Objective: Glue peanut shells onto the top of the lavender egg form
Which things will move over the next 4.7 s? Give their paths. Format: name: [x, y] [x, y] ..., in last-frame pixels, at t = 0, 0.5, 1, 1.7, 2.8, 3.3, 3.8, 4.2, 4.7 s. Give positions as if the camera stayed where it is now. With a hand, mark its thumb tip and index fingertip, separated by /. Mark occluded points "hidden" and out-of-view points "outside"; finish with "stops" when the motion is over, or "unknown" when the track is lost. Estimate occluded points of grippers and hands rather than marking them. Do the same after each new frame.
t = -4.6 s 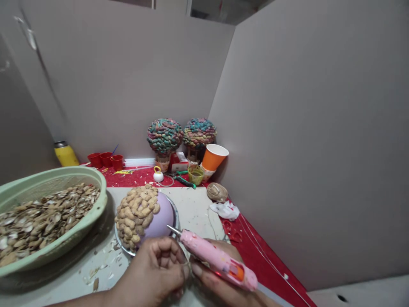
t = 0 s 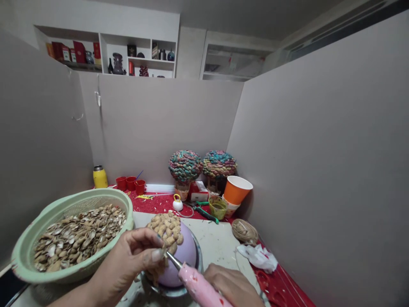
pink hot glue gun: hidden [202, 291] [203, 291] [204, 291] [201, 296] [199, 297] [197, 299] [197, 299] [210, 299]

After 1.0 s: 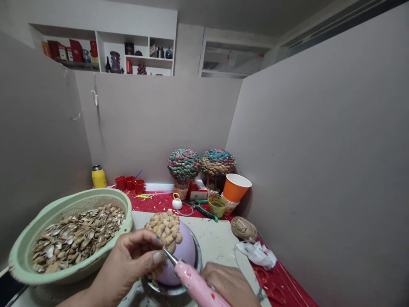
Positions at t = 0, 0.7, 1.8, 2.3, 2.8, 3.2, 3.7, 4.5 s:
pink hot glue gun: [202, 290] [203, 289] [200, 295] [198, 295] [196, 298] [196, 298] [208, 298] [207, 296]
right hand: [210, 302]/[205, 303] outside/[206, 302] [194, 305]/[199, 304] [192, 296]/[201, 306] [193, 289]/outside [193, 288]/outside outside [220, 305]/outside

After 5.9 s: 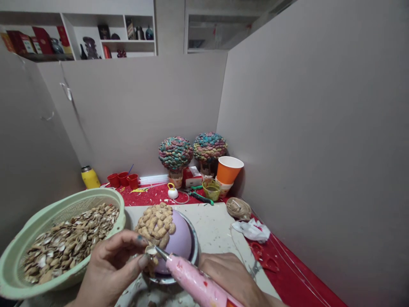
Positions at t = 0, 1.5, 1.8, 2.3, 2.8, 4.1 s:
pink hot glue gun: [201, 286] [199, 290] [200, 288] [199, 291] [198, 289] [212, 244]
left hand: [151, 255]/[144, 248] [145, 255]/[146, 245] [148, 256]/[149, 248] [150, 257]/[150, 248] [150, 252]/[147, 245] [146, 244]/[165, 235]
right hand: [204, 306]/[208, 302] [199, 299]/[201, 301] outside/[206, 303] [193, 304]/[205, 301] outside/[207, 302] [210, 231]/[209, 226]

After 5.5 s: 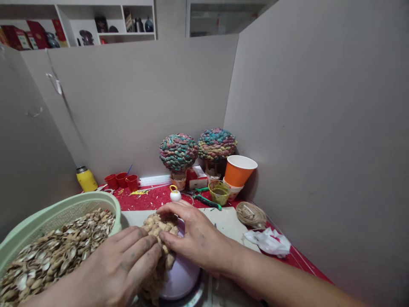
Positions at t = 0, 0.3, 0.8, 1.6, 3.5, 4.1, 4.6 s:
left hand: [145, 259]/[165, 255] [137, 232]/[141, 229] [154, 239]/[154, 212] [157, 237]/[156, 213] outside outside outside
right hand: [165, 234]/[157, 219] [166, 234]/[156, 219] [167, 235]/[155, 217] [167, 239]/[155, 219] outside unknown

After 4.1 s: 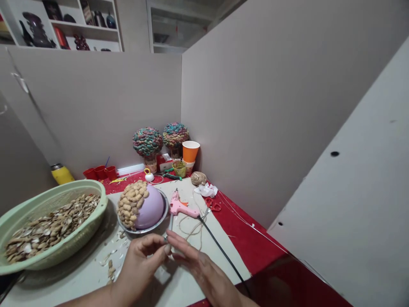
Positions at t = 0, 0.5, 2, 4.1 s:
pink hot glue gun: [180, 208] [180, 208] [180, 208] [184, 183]
left hand: [172, 248]/[172, 252] [164, 238]/[168, 251] [176, 262]/[163, 270] unknown
right hand: [198, 255]/[170, 242] [209, 257]/[177, 245] [183, 215]/[178, 206] [174, 181]/[170, 186]

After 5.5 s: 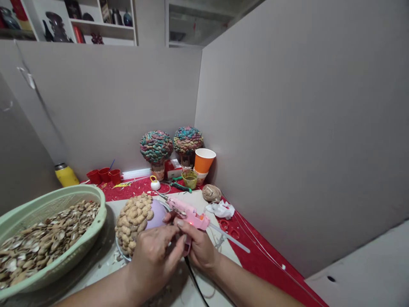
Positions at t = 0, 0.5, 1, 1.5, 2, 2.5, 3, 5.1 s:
pink hot glue gun: [190, 217] [193, 219] [194, 223] [188, 237] [198, 234] [203, 232] [203, 227] [196, 207]
left hand: [182, 238]/[185, 237] [160, 228]/[165, 242] [172, 242]/[175, 241] [175, 246]/[180, 244] [159, 232]/[163, 231] outside [109, 274]/[115, 270] [112, 247]/[106, 223]
right hand: [178, 219]/[169, 219] [184, 220]/[177, 234] [181, 226]/[173, 237] [172, 226]/[166, 226] [179, 235]/[174, 248] [181, 230]/[177, 241] [184, 226]/[181, 237] [185, 205]/[176, 202]

